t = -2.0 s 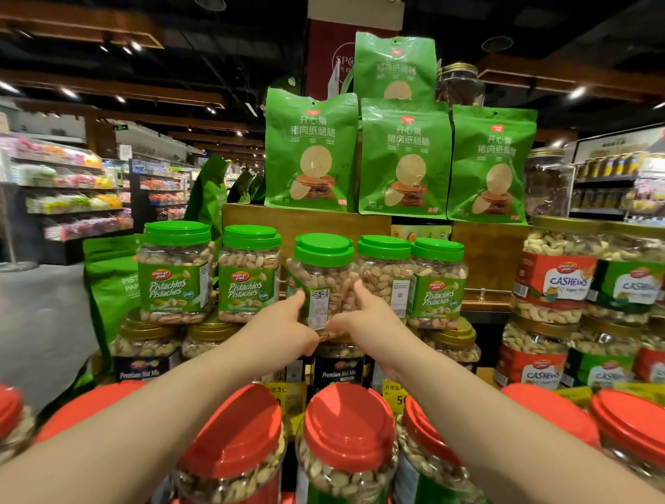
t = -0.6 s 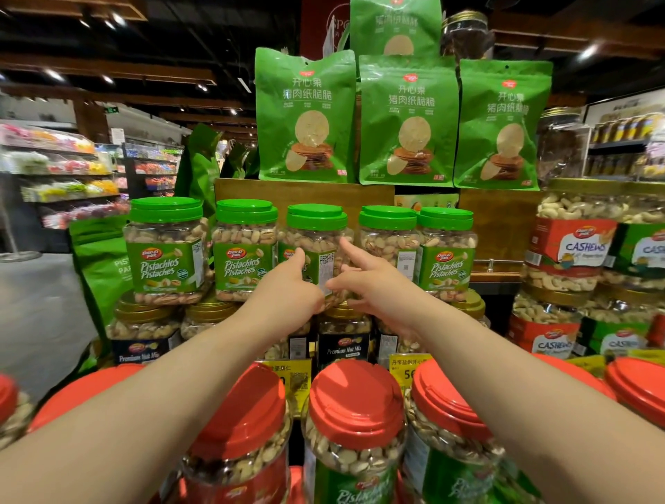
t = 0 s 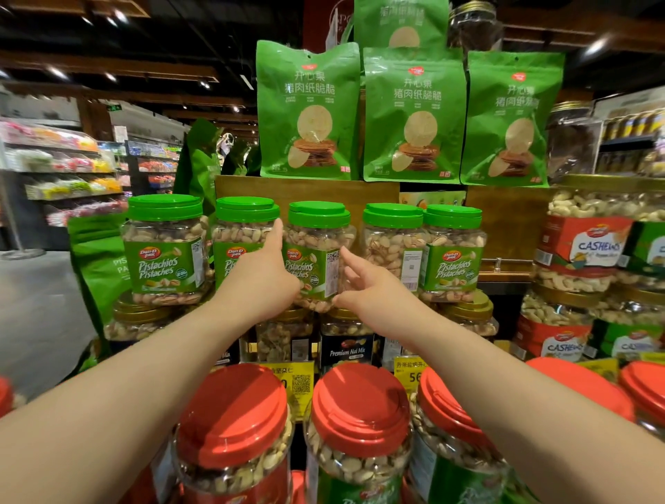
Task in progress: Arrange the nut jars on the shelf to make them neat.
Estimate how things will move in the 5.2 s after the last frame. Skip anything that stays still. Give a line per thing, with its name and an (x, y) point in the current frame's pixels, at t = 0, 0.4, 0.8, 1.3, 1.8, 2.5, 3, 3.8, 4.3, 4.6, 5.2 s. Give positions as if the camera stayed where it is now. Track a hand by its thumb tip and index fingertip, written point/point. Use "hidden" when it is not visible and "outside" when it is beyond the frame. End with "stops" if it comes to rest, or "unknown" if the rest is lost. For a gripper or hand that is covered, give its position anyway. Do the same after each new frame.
left hand: (286, 280)/(275, 213) (293, 277)/(291, 214) (324, 291)/(289, 237) (333, 300)/(289, 242) (326, 279)/(288, 241) (335, 282)/(307, 235) (406, 278)/(373, 237) (410, 283)/(371, 240) (408, 289)/(367, 238) (403, 299)/(371, 247) (388, 312)/(366, 262)
right hand: (334, 298)/(341, 240) (337, 313)/(347, 245) (336, 300)/(351, 239) (321, 304)/(353, 241) (322, 315)/(349, 241) (357, 315)/(359, 259) (410, 298)/(421, 251) (424, 252)/(423, 196) (405, 226)/(392, 203) (388, 245)/(386, 201) (370, 238)/(378, 196)

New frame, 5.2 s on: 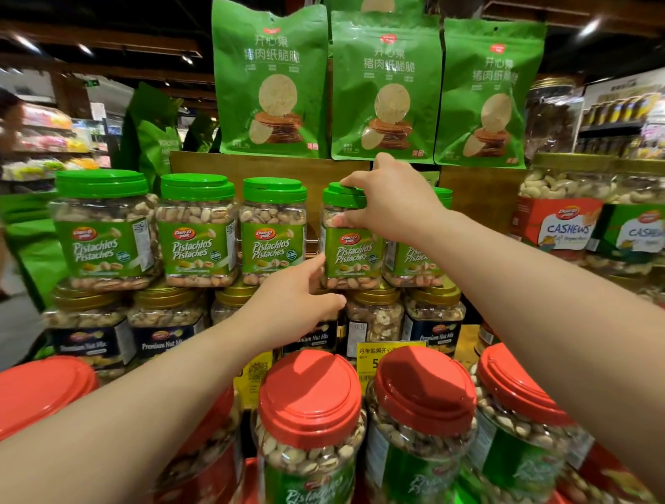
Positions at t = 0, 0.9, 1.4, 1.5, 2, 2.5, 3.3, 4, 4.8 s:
gold-lidded nut mix jar: (238, 312) (236, 324) (235, 323) (233, 324) (236, 324) (237, 325) (237, 323) (242, 322) (244, 320)
left hand: (344, 297)/(325, 244) (235, 312)/(220, 314) (233, 311)/(239, 313) (234, 312)/(233, 317) (236, 314)/(224, 294) (236, 317)/(229, 297) (252, 308)/(208, 313) (266, 317)/(215, 321) (259, 314)/(212, 319)
right hand: (328, 218)/(340, 174) (257, 319)/(275, 294) (244, 323)/(263, 301) (244, 325)/(263, 307) (244, 318)/(271, 294) (258, 330)/(263, 316) (268, 329)/(267, 298) (279, 327)/(272, 303) (273, 332)/(272, 291)

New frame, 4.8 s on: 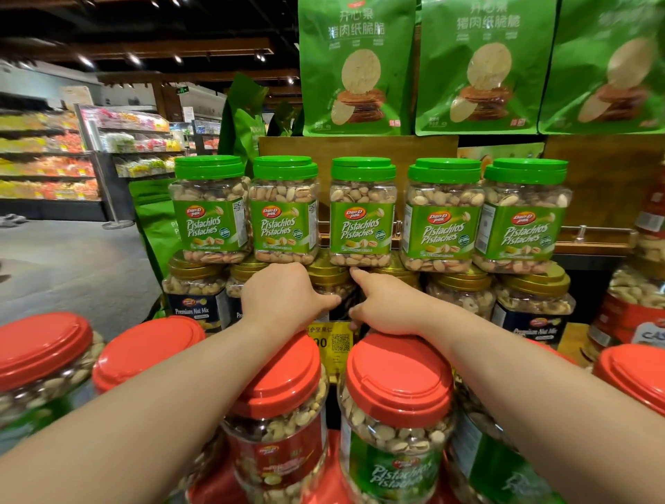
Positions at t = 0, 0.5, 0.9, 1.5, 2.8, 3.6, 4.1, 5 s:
left hand: (341, 292)/(300, 294) (343, 292)/(300, 288) (333, 292)/(302, 286) (319, 293)/(291, 276) (294, 266)/(287, 265) (260, 244)/(262, 228) (257, 248)/(258, 232) (352, 253)/(355, 238)
right hand: (355, 310)/(352, 271) (359, 306)/(351, 267) (354, 308)/(344, 269) (355, 301)/(347, 266) (354, 284)/(345, 273) (300, 267)/(295, 231) (307, 267)/(297, 232) (393, 253)/(396, 215)

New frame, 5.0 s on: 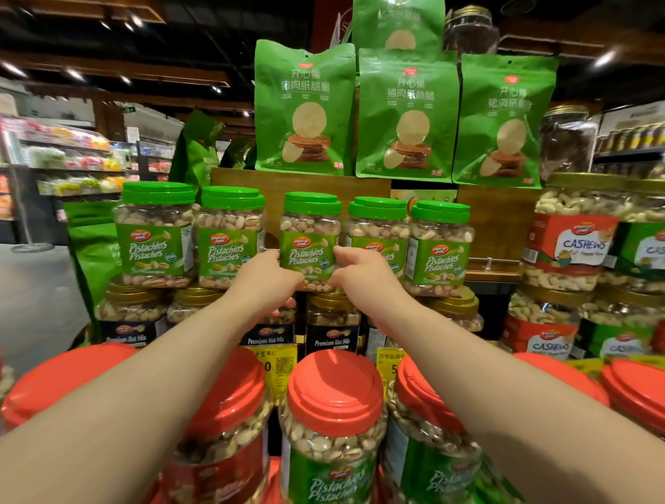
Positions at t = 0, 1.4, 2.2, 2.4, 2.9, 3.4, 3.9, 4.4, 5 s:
gold-lidded nut mix jar: (390, 335) (409, 321) (409, 326) (407, 327) (407, 328) (405, 326) (404, 328) (397, 329) (397, 329)
left hand: (297, 278)/(300, 265) (385, 326)/(383, 327) (380, 325)/(374, 311) (381, 325)/(381, 317) (382, 324)/(376, 309) (385, 329)/(384, 318) (382, 326)/(385, 322) (379, 327)/(375, 307) (364, 322)/(369, 298)
right hand: (334, 279)/(338, 245) (427, 325)/(419, 307) (427, 321)/(423, 324) (416, 325)/(417, 318) (418, 292)/(420, 293) (415, 293)/(411, 296) (415, 288)/(412, 291) (416, 290)/(411, 292) (417, 288)/(415, 298)

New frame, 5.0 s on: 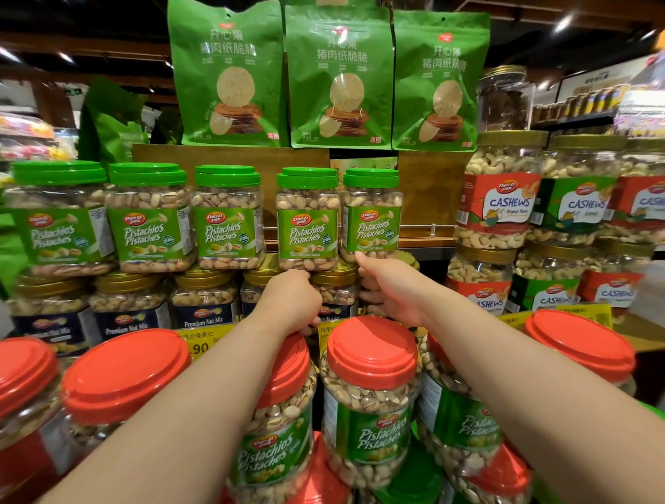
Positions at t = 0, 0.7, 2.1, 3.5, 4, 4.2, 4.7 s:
left hand: (299, 294)/(308, 271) (300, 292)/(310, 271) (298, 255)/(281, 224) (369, 253)/(339, 209) (374, 270)/(346, 218) (363, 272)/(339, 225) (373, 293)/(378, 298)
right hand: (351, 257)/(355, 268) (349, 250)/(352, 263) (366, 227)/(360, 249) (399, 201)/(387, 231) (407, 206)/(391, 225) (413, 212)/(405, 235) (417, 230)/(409, 256)

